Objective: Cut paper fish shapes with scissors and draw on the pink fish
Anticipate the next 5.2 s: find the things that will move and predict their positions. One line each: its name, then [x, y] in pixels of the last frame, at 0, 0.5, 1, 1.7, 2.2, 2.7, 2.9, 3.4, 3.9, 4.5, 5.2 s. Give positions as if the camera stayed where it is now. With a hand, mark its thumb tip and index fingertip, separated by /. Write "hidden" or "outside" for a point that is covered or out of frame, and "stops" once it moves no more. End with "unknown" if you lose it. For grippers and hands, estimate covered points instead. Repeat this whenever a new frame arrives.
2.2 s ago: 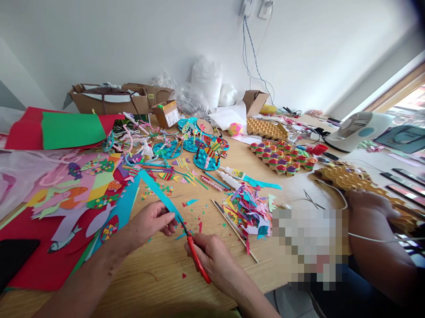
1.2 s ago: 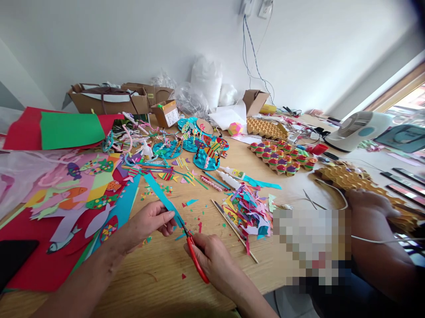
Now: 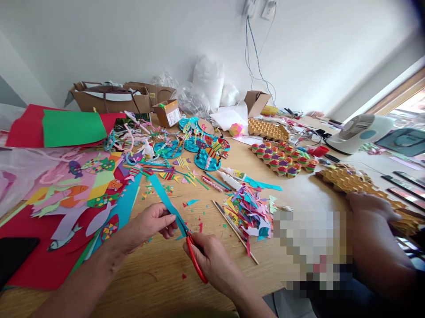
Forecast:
long turquoise paper strip: [165, 200] [167, 201] [169, 203] [171, 204] [172, 205] [173, 208] [173, 208] [174, 208] [177, 209] [177, 211] [178, 213]
left hand: [181, 218]/[178, 224] [183, 220]/[179, 226] [184, 222]/[179, 228] [183, 219]/[179, 226] [182, 221]/[179, 226] [185, 226]/[183, 229] [186, 225]/[182, 230] [182, 217]/[178, 224] [186, 221]/[183, 228] stops

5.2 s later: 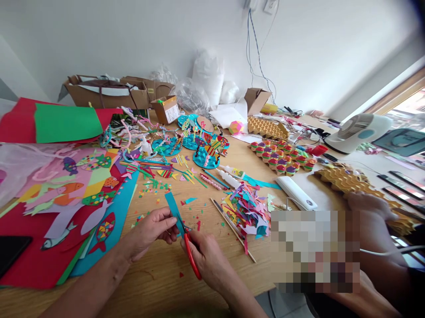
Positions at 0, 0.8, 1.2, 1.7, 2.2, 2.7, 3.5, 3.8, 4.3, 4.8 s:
red-handled scissors: [188, 243] [188, 242] [188, 242] [188, 242] [188, 242] [188, 242] [190, 242] [191, 245] [215, 242] [216, 223]
long turquoise paper strip: [175, 212] [177, 215] [177, 216] [178, 218] [179, 221] [180, 224] [184, 232] [186, 245] [192, 235] [182, 219]
left hand: [183, 219]/[180, 226] [181, 217]/[178, 224] [182, 218]/[179, 226] [180, 213]/[177, 221] [183, 218]/[181, 227] [186, 223]/[186, 229] [189, 229]/[190, 235] [187, 227]/[191, 223] [188, 221]/[191, 223] [177, 205]/[180, 210]
right hand: [183, 238]/[186, 253] [183, 238]/[189, 254] [183, 237]/[189, 252] [184, 238]/[190, 254] [184, 238]/[185, 253] [184, 237]/[184, 251] [185, 237]/[183, 251] [184, 239]/[187, 257] [207, 247]/[205, 248] [204, 226]/[200, 224]

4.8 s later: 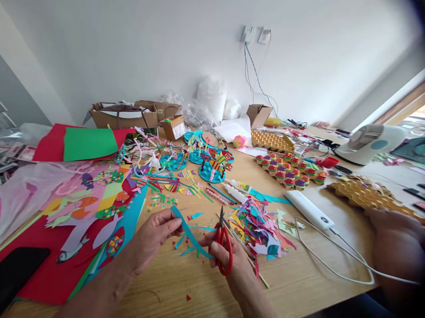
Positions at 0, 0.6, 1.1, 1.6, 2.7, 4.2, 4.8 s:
red-handled scissors: [222, 239] [214, 254] [219, 261] [220, 257] [210, 239] [213, 229] [209, 232]
long turquoise paper strip: [189, 234] [192, 260] [199, 261] [199, 258] [185, 215] [177, 213] [186, 207]
thin turquoise paper sliver: [188, 251] [197, 242] [162, 182] [161, 179] hidden hidden hidden
left hand: [184, 219]/[187, 225] [186, 236]/[186, 243] [155, 185]/[155, 187] [151, 177]/[152, 178] [187, 211]/[182, 222] [178, 217]/[188, 210] [179, 221]/[188, 199]
right hand: [211, 242]/[206, 240] [200, 266]/[197, 258] [205, 281]/[209, 272] [208, 279]/[212, 271] [194, 246]/[201, 243] [198, 229]/[202, 232] [191, 238]/[196, 236]

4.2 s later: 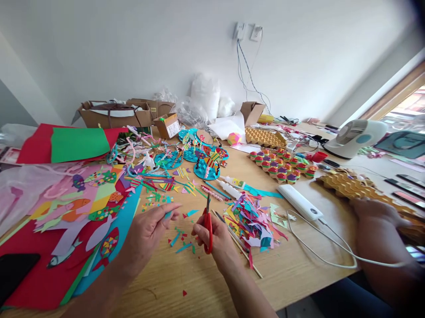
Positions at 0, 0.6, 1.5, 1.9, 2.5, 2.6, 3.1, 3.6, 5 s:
red-handled scissors: [207, 225] [202, 228] [200, 251] [193, 258] stops
long turquoise paper strip: [171, 211] [180, 204] [167, 199] [171, 204] [172, 205] [172, 207] [168, 203] [170, 205] [171, 210]
left hand: [172, 215]/[181, 207] [173, 218]/[180, 197] [179, 221]/[179, 225] [180, 221]/[181, 224] [183, 224]/[183, 227] [184, 224]/[182, 227] [180, 219]/[178, 225] [183, 223]/[181, 228] [182, 224]/[180, 229]
right hand: [192, 225]/[197, 228] [184, 234]/[190, 232] [193, 247]/[196, 262] [188, 252]/[195, 268] stops

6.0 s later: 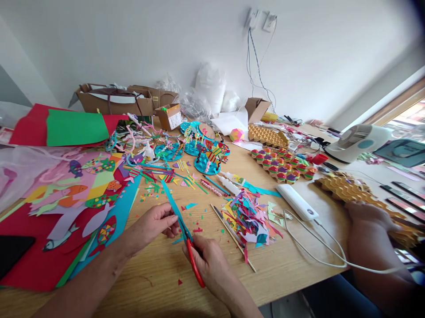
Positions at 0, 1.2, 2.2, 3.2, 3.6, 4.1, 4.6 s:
long turquoise paper strip: [173, 205] [175, 207] [176, 210] [177, 213] [178, 215] stops

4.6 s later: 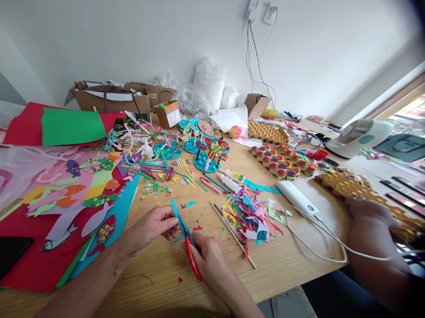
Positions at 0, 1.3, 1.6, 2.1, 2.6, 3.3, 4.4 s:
long turquoise paper strip: [178, 216] [179, 220] [179, 220] [180, 222] [180, 222] [181, 231] [184, 250]

